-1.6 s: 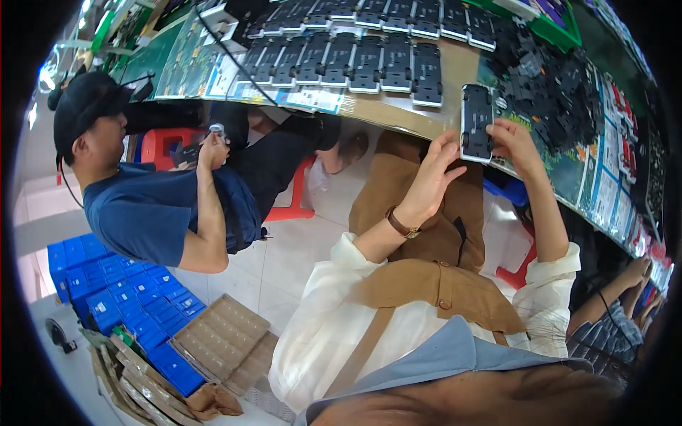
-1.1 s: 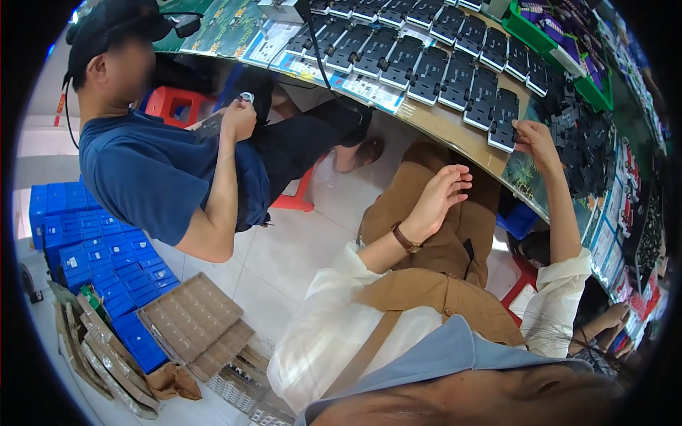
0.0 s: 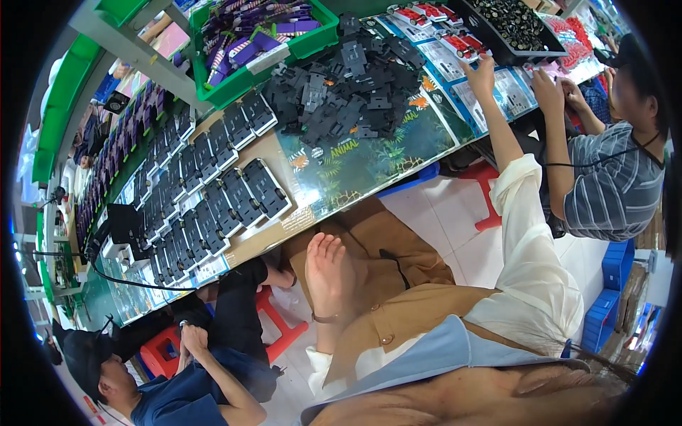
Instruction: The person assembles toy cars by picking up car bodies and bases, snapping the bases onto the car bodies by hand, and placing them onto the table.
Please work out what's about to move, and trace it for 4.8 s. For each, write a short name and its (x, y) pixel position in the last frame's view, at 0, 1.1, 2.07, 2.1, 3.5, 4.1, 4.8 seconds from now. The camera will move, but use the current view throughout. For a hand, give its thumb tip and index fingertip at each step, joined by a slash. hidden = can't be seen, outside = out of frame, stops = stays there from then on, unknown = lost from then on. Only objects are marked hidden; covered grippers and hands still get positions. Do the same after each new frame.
white toy car body with red interior: (462, 48) (344, 196) (325, 244) (324, 245) (318, 249) (306, 254) (310, 251)
black plastic car base: hidden hidden (417, 88) (420, 88) (337, 170) (357, 183) (317, 254)
left hand: (311, 248)/(320, 235) (320, 210)/(338, 177) (301, 246)/(320, 224) (301, 247)/(320, 224) (299, 251)/(314, 228) (311, 270)/(307, 228) (311, 265)/(310, 226)
right hand: (461, 62)/(482, 55) (371, 223)/(393, 195) (439, 82)/(443, 77) (443, 82)/(447, 77) (351, 175)/(347, 158) (366, 192)/(372, 175) (338, 267)/(326, 247)

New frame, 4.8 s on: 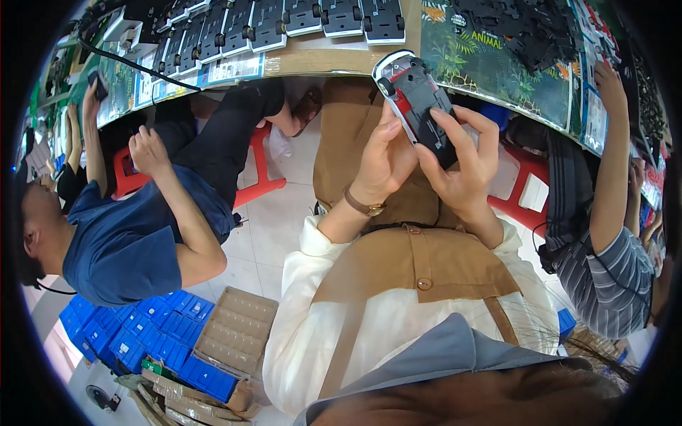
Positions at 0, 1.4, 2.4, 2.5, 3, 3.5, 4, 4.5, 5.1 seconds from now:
white toy car body with red interior: (412, 104) (428, 12) (405, 10) (402, 10) (388, 11) stops
black plastic car base: (426, 113) (428, 10) (405, 8) (402, 8) (388, 9) stops
white toy car body with red interior: hidden hidden hidden hidden hidden (611, 74) (603, 80) (459, 90) (421, 119)
left hand: (398, 121)/(413, 79) (375, 103)/(394, 93) unknown
right hand: (423, 144)/(441, 113) (439, 6)/outside (413, 5)/outside (409, 5)/outside (391, 4)/outside (595, 81)/(617, 94) (599, 81)/(616, 95) (464, 137)/(496, 108) (553, 64)/(543, 41)

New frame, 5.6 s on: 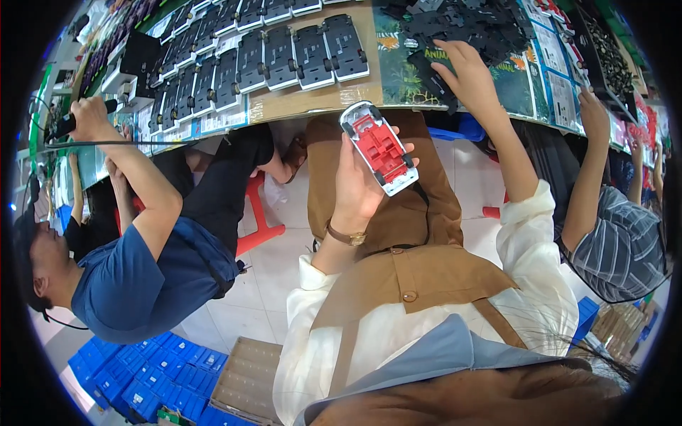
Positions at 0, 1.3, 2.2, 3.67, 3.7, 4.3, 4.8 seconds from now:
black plastic car base: (435, 77) (383, 145) hidden hidden hidden hidden hidden
white toy car body with red interior: hidden hidden hidden (483, 89) (470, 98) (402, 135) (397, 141)
black plastic car base: hidden hidden hidden hidden hidden (471, 52) (459, 77)
left hand: (342, 136)/(381, 121) (376, 137)/(383, 121) (356, 144)/(373, 131) (418, 106)/(445, 96) (413, 103)/(445, 92) (358, 124)/(393, 103) (354, 129)/(396, 112)
right hand: (437, 66)/(440, 43) (410, 144)/(410, 118) (390, 37)/(402, 28) (505, 126)/(526, 110) (491, 136)/(512, 116) (475, 40)/(487, 44) (474, 79)/(477, 78)

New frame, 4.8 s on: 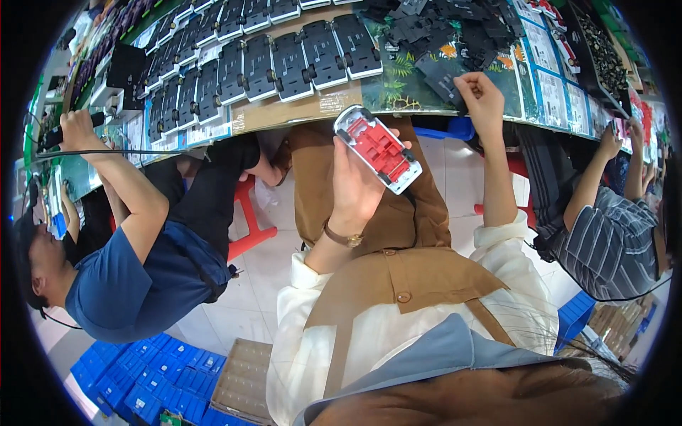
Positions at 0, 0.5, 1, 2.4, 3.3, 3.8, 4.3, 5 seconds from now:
white toy car body with red interior: (377, 149) (377, 150) hidden (377, 155) (384, 160) (355, 142) (154, 182) (168, 182)
black plastic car base: (442, 80) (439, 104) (434, 103) (379, 153) (385, 160) (357, 142) (155, 180) (167, 181)
right hand: (458, 81)/(461, 80) (446, 93)/(451, 84) (430, 93)/(436, 85) (393, 144)/(380, 127) (400, 171)/(396, 140) (369, 160)/(372, 129) (374, 160)/(371, 137) (389, 152)/(386, 134)

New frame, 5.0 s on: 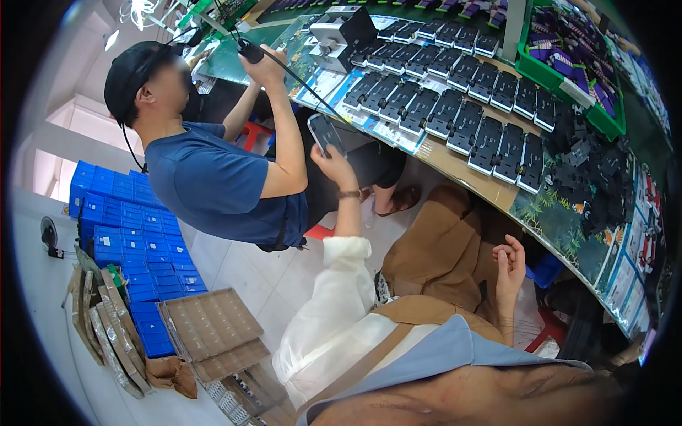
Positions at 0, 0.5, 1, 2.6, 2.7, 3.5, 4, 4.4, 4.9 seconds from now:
white toy car body with red interior: (327, 137) (344, 84) hidden hidden hidden hidden hidden hidden hidden
black plastic car base: (327, 136) (344, 83) hidden hidden hidden hidden hidden hidden hidden
white toy car body with red interior: hidden hidden hidden (505, 219) (504, 218) (488, 229) (489, 237) (490, 237) (488, 248)
left hand: (330, 145)/(321, 142) (336, 89)/(338, 90) (343, 101)/(347, 98) (486, 198)/(510, 193) (483, 197)/(507, 192) (470, 202)/(502, 206) (474, 209)/(505, 216) (475, 208)/(506, 217) (475, 219)/(504, 228)
right hand: (502, 252)/(508, 237) (502, 259)/(507, 247) (530, 260)/(538, 252) (510, 252)/(545, 233) (501, 253)/(537, 232) (546, 198)/(552, 192) (570, 221)/(575, 217) (605, 236)/(607, 232) (570, 224)/(589, 223)

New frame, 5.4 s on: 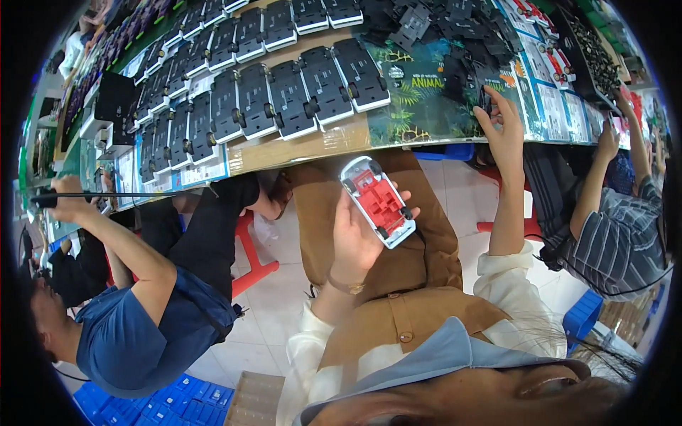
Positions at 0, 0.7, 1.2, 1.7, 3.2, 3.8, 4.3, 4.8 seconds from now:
white toy car body with red interior: (377, 201) (377, 209) (386, 216) (386, 221) (401, 230) (396, 226) (389, 229) (381, 227)
black plastic car base: (482, 104) (400, 229) (392, 220) (393, 220) (418, 200) (424, 213) (394, 225) (383, 225)
left hand: (342, 190)/(378, 174) (344, 202)/(378, 185) (353, 209)/(385, 192) (380, 222)/(392, 202) (370, 216)/(400, 202) (364, 214)/(397, 198) (370, 220)/(393, 205) (390, 226)/(387, 205)
right hand: (478, 113)/(489, 91) (406, 254)/(406, 227) (397, 247)/(406, 222) (394, 242)/(406, 224) (417, 224)/(424, 180) (414, 232)/(429, 199) (400, 236)/(398, 214) (407, 236)/(390, 215)

